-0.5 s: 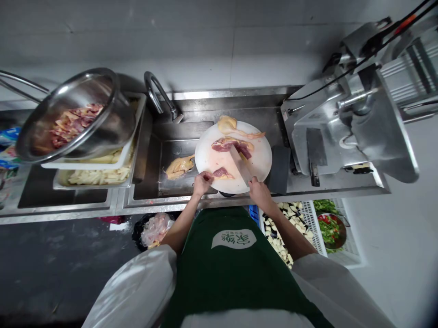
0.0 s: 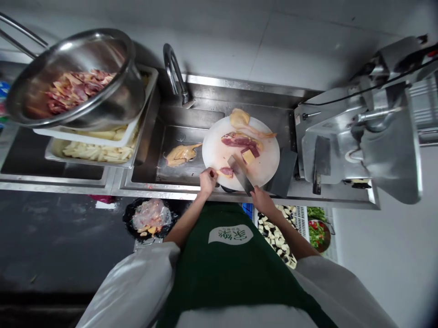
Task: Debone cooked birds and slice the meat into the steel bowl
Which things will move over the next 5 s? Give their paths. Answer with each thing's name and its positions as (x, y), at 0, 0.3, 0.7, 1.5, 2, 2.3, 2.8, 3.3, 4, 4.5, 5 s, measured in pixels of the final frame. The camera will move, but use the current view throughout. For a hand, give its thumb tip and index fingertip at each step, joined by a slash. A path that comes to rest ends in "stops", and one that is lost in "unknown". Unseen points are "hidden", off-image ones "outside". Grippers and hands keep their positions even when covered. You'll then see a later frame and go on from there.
steel cleaver: (241, 174) (238, 144) (229, 150) (286, 158) (233, 177) (251, 162) (217, 151) (221, 139) (229, 160) (278, 156) (294, 184)
yellow-skinned meat chunk: (248, 158) (248, 158) (248, 158) (251, 160) (221, 133) (221, 163) (219, 166) (214, 169) (214, 169) hidden hidden
left hand: (216, 174)/(217, 175) (215, 174)/(215, 176) (215, 176)/(216, 177) (248, 159)/(253, 153) (226, 138)/(221, 135) (225, 163)/(219, 157) (214, 169)/(216, 168) (205, 170)/(206, 169) (207, 170)/(208, 170) (240, 161)/(242, 160) (254, 154)/(252, 151)
right hand: (252, 192)/(252, 192) (241, 174)/(243, 173) (236, 166)/(238, 166) (281, 178)/(279, 179) (247, 196)/(246, 196) (256, 180)/(256, 180) (230, 167)/(230, 167) (229, 169)/(231, 168) (236, 178)/(238, 178) (274, 179)/(274, 181) (287, 204)/(284, 204)

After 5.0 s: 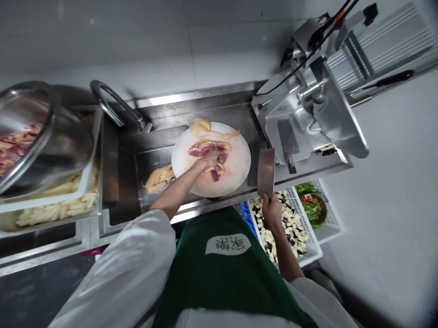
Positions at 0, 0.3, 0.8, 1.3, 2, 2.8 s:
steel cleaver: (266, 173) (209, 181) (244, 167) (230, 184) (227, 186) (224, 192)
dark red meat slab: (220, 158) (174, 154) (199, 178) (208, 173) (199, 179) (200, 177)
left hand: (222, 157)/(219, 155) (185, 154)/(181, 153) (214, 176)/(219, 175) (209, 181)/(210, 177) (216, 180)/(218, 180) (199, 179)/(199, 182)
right hand: (265, 194)/(264, 194) (226, 195)/(226, 195) (249, 188)/(250, 189) (243, 202)/(244, 203) (236, 197)/(237, 197) (240, 204)/(241, 204)

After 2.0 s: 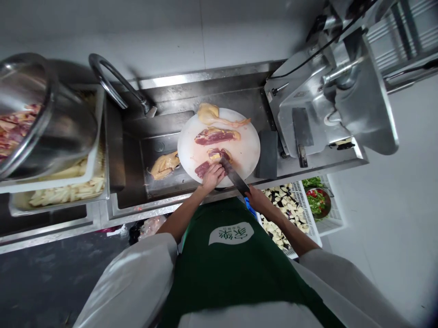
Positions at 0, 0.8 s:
left hand: (223, 170)/(225, 170) (206, 168)/(206, 171)

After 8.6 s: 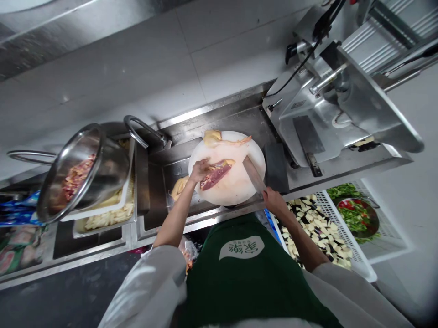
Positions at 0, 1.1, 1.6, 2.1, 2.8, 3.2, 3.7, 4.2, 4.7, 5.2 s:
steel cleaver: (254, 174) (219, 139) (250, 186) (260, 178) (252, 175) (225, 181) (196, 183) (224, 171) (256, 179) (252, 171)
long red meat strip with skin: hidden (214, 177) (214, 178) (212, 171) (209, 162) (201, 168) (205, 169) (205, 169) (211, 164) (215, 172)
small yellow fat scrap: hidden hidden hidden hidden (192, 171) (189, 186) (192, 193) (146, 267) hidden hidden
right hand: (263, 192)/(264, 194) (232, 165)/(236, 163) (266, 199)/(268, 201) (270, 197)/(270, 200) (261, 192)/(263, 195) (239, 195)/(242, 195) (207, 186)/(205, 185) (239, 186)/(243, 185) (264, 197)/(266, 200) (261, 188)/(263, 190)

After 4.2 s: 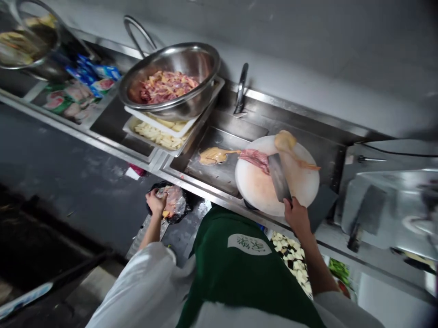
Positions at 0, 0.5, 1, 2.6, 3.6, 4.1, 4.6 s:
steel cleaver: (279, 178) (300, 207) (303, 198) hidden hidden (264, 174) (291, 186)
long red meat strip with skin: (255, 159) (266, 161) (264, 169) (261, 171) (255, 173) (257, 174) (263, 167)
left hand: (171, 190)/(167, 189) (266, 163)/(267, 160) (266, 171)/(263, 165) (262, 177)/(263, 173) (249, 173)/(250, 172) (251, 172)/(255, 163) (267, 173)/(262, 169)
right hand: (286, 201)/(287, 202) (297, 227)/(294, 230) (301, 218)/(299, 220) unknown

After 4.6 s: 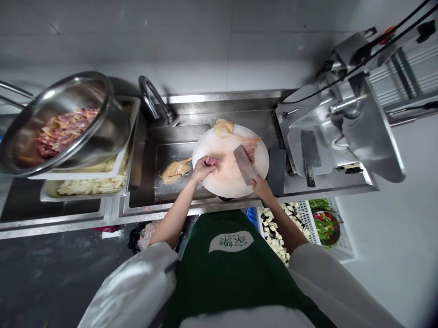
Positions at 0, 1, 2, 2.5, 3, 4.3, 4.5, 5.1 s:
steel cleaver: (245, 165) (222, 134) (212, 158) (242, 175) (291, 182) (242, 164) (232, 161) (215, 163)
long red meat strip with skin: (211, 163) (214, 166) (208, 172) (210, 171) (213, 170) hidden hidden hidden
red meat piece with yellow tip: hidden hidden (246, 165) (246, 165) hidden (213, 173) (210, 174) (207, 175)
left hand: (218, 166)/(213, 164) (178, 194)/(177, 195) (207, 176)/(209, 175) (211, 172)/(212, 171) unknown
right hand: (252, 181)/(253, 180) (235, 163)/(235, 162) (222, 176)/(223, 179) (252, 194)/(255, 201) (288, 204)/(287, 216) (248, 186)/(249, 183) (239, 185)/(241, 185) (225, 184)/(228, 185)

